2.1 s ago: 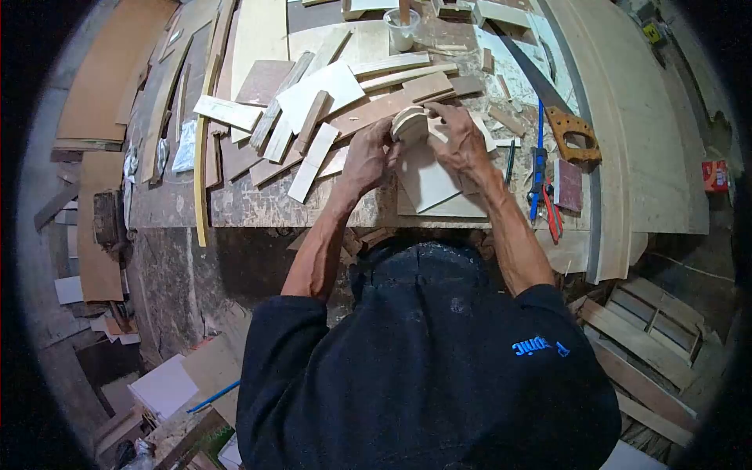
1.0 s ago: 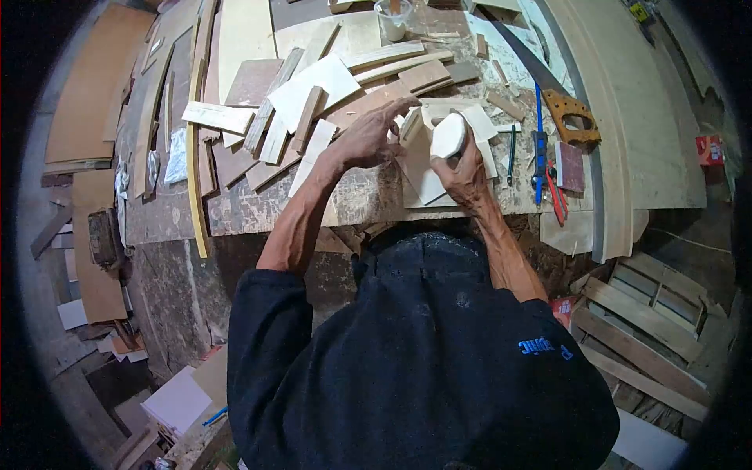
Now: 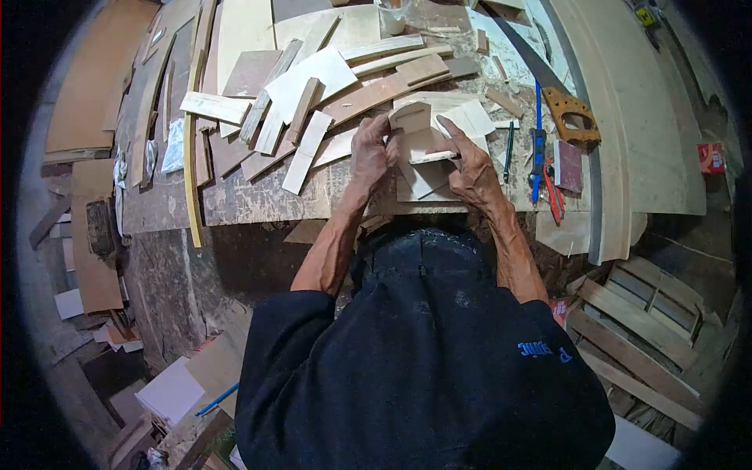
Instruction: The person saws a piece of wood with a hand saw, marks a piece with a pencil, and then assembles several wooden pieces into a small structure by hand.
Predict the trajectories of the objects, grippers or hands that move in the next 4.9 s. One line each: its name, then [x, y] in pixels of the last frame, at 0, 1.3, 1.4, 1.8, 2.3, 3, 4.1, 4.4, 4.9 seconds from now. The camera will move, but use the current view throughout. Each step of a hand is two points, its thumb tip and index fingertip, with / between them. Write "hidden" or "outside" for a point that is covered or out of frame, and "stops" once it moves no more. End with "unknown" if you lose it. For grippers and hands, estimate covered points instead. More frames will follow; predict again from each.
arch-topped wooden side panel with ledge: [411, 122] [414, 120] [415, 120] [414, 121] [415, 119] [406, 106] [408, 113] stops
arch-topped wooden side panel with ledge: [436, 157] [437, 158] [437, 160] [436, 161] [448, 170] [447, 175] [455, 179] stops
left hand: [398, 137]/[397, 116] [400, 142]/[396, 119] [399, 142]/[394, 118] [399, 141]/[394, 120] [400, 139]/[395, 117] [394, 124]/[390, 105] stops
right hand: [458, 162]/[440, 117] [467, 163]/[437, 118] [465, 163]/[436, 120] [464, 163]/[434, 123] [473, 169]/[443, 136] [471, 175]/[444, 139] [479, 179]/[452, 144] stops

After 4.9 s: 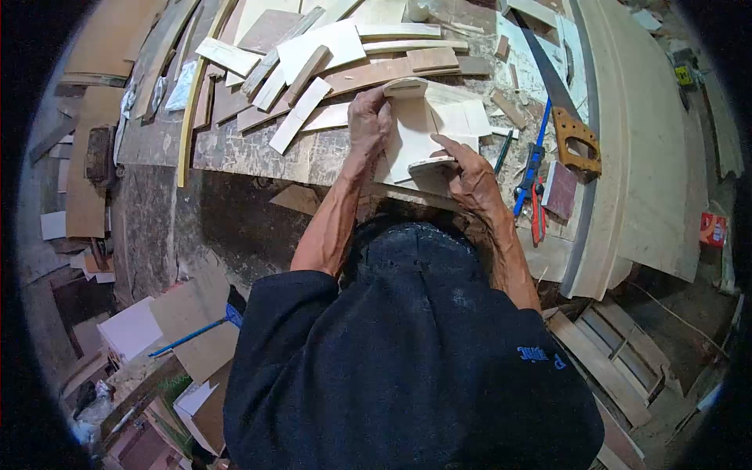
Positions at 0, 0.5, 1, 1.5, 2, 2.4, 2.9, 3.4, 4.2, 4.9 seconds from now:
arch-topped wooden side panel with ledge: [432, 170] [433, 170] [432, 171] [433, 172] [432, 169] [425, 143] [428, 159] [419, 143] [418, 133] [416, 127]
right hand: [457, 174]/[436, 135] [454, 174]/[435, 138] [454, 177]/[435, 141] [455, 174]/[436, 139] [458, 179]/[438, 140] [437, 160]/[443, 131] [456, 157]/[446, 143] [449, 146]/[438, 129] [451, 138]/[438, 124] [447, 135]/[437, 119]

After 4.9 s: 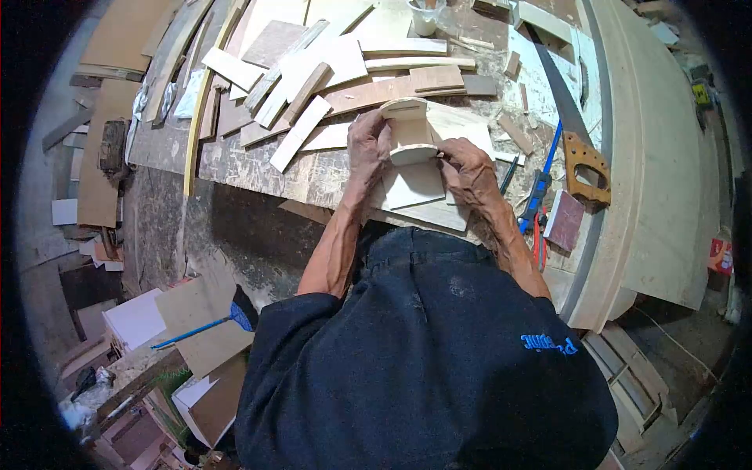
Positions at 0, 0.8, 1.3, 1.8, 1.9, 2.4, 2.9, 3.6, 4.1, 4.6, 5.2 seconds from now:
arch-topped wooden side panel with ledge: [414, 154] [413, 159] [416, 164] [413, 157] [413, 158] [417, 162] stops
left hand: [388, 125]/[390, 110] [390, 126]/[389, 113] [389, 125]/[390, 110] [388, 126]/[390, 112] [387, 126]/[389, 111] [386, 137]/[391, 117] [390, 131]/[390, 116] [382, 139]/[382, 124] [386, 137]/[385, 113] [382, 141]/[390, 122] [378, 139]/[391, 120]

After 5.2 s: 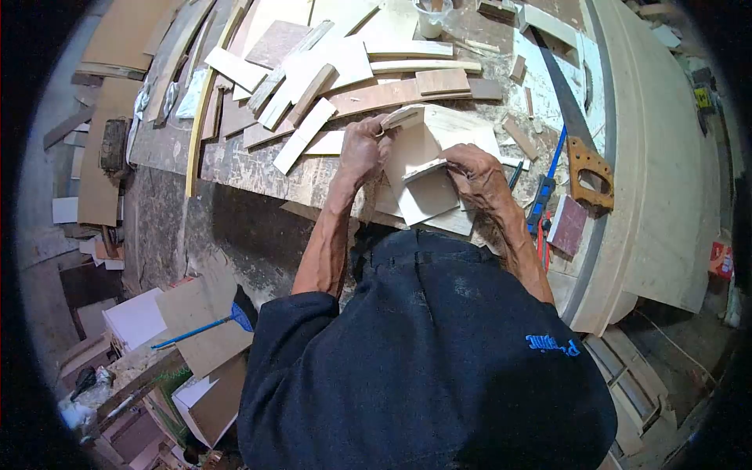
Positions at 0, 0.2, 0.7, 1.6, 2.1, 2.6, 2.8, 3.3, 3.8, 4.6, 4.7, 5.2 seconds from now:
arch-topped wooden side panel with ledge: [404, 119] [404, 120] [403, 120] [403, 118] [403, 119] [404, 119] [404, 120] [404, 120] [403, 120] [395, 114] [385, 106] [368, 112]
arch-topped wooden side panel with ledge: [425, 170] [425, 170] [423, 168] [426, 169] [425, 168] [426, 169] [426, 169] [425, 168] [424, 167] [451, 134] [467, 124] [472, 129]
left hand: [384, 143]/[397, 124] [385, 140]/[397, 123] [385, 140]/[397, 121] [386, 140]/[397, 122] [385, 139]/[397, 126] [383, 138]/[397, 123] [382, 140]/[395, 124] [382, 136]/[397, 121] [384, 139]/[397, 126] [384, 129]/[391, 115] [387, 122]/[386, 117] [368, 121]/[361, 107]
right hand: [454, 171]/[443, 158] [453, 172]/[444, 159] [452, 170]/[446, 159] [452, 169]/[445, 159] [452, 168]/[445, 158] [452, 170]/[445, 160] [452, 170]/[445, 160] [451, 168]/[446, 158] [452, 170]/[447, 159] [472, 154]/[469, 143] [489, 139]/[485, 128] [469, 159]/[472, 159]

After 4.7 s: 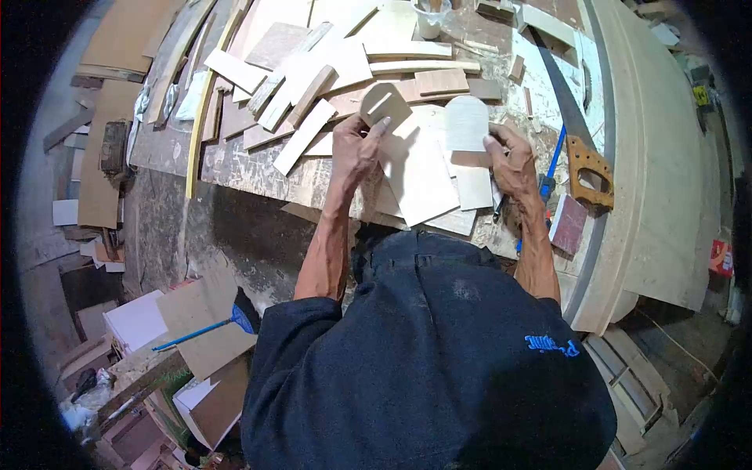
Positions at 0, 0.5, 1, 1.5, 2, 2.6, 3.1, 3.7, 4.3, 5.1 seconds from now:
arch-topped wooden side panel with ledge: [384, 107] [368, 113] [378, 119] [377, 133] [381, 130] [392, 131] stops
arch-topped wooden side panel with ledge: [466, 125] [472, 128] [485, 118] stops
small rectangular plywood panel: [474, 188] [474, 188] [474, 188] [474, 188] [474, 188] [474, 188] [503, 166] [496, 171] [483, 150] [428, 118]
left hand: [387, 123]/[385, 117] [368, 122]/[360, 108] [378, 128]/[370, 121] [376, 142]/[371, 135] [381, 148]/[373, 140] [393, 163]/[387, 144] [393, 158]/[388, 143] [395, 162]/[389, 145] [394, 160]/[390, 142] [398, 157]/[393, 133]
right hand: [488, 139]/[484, 128] [469, 159]/[472, 158] [437, 213]/[435, 176] [441, 213]/[446, 177] [447, 212]/[445, 170] [486, 185]/[508, 162] [500, 186]/[525, 162] [496, 191]/[510, 161] [501, 165]/[482, 137] [432, 131]/[434, 116]

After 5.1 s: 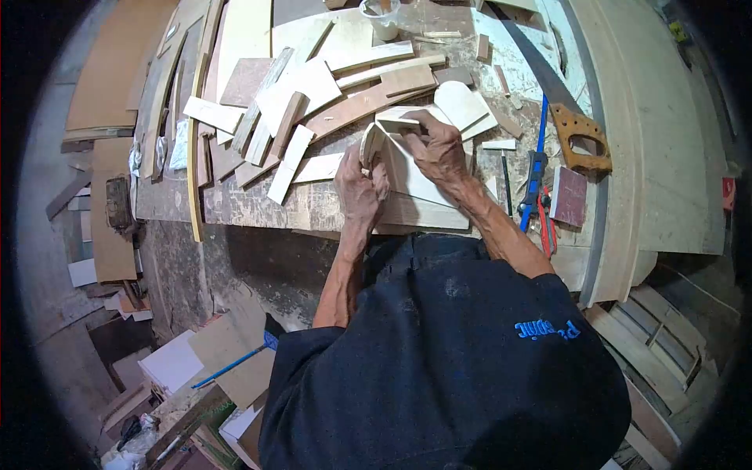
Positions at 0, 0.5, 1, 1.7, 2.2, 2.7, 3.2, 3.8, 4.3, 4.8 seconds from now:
arch-topped wooden side panel with ledge: [462, 105] [462, 105] [462, 105] [462, 105] [462, 105] [462, 105] [462, 105] [462, 105] [460, 104] [511, 112]
small rectangular plywood panel: [398, 123] [396, 129] [396, 130] [419, 121] [400, 148] stops
left hand: [380, 166]/[369, 144] [379, 169]/[373, 137] [376, 171]/[376, 150] [378, 158]/[375, 128] [382, 167]/[369, 122] [378, 178]/[367, 121] [378, 180]/[376, 119] [378, 173]/[384, 130] [379, 173]/[387, 128] [376, 171]/[382, 134]
right hand: [406, 134]/[405, 119] [409, 141]/[405, 126] [405, 137]/[400, 125] [421, 122]/[424, 115] [403, 147]/[404, 140] [398, 151]/[405, 152] [403, 152]/[410, 152] [405, 151]/[412, 152] [456, 120]/[477, 98] [535, 126]/[508, 110]

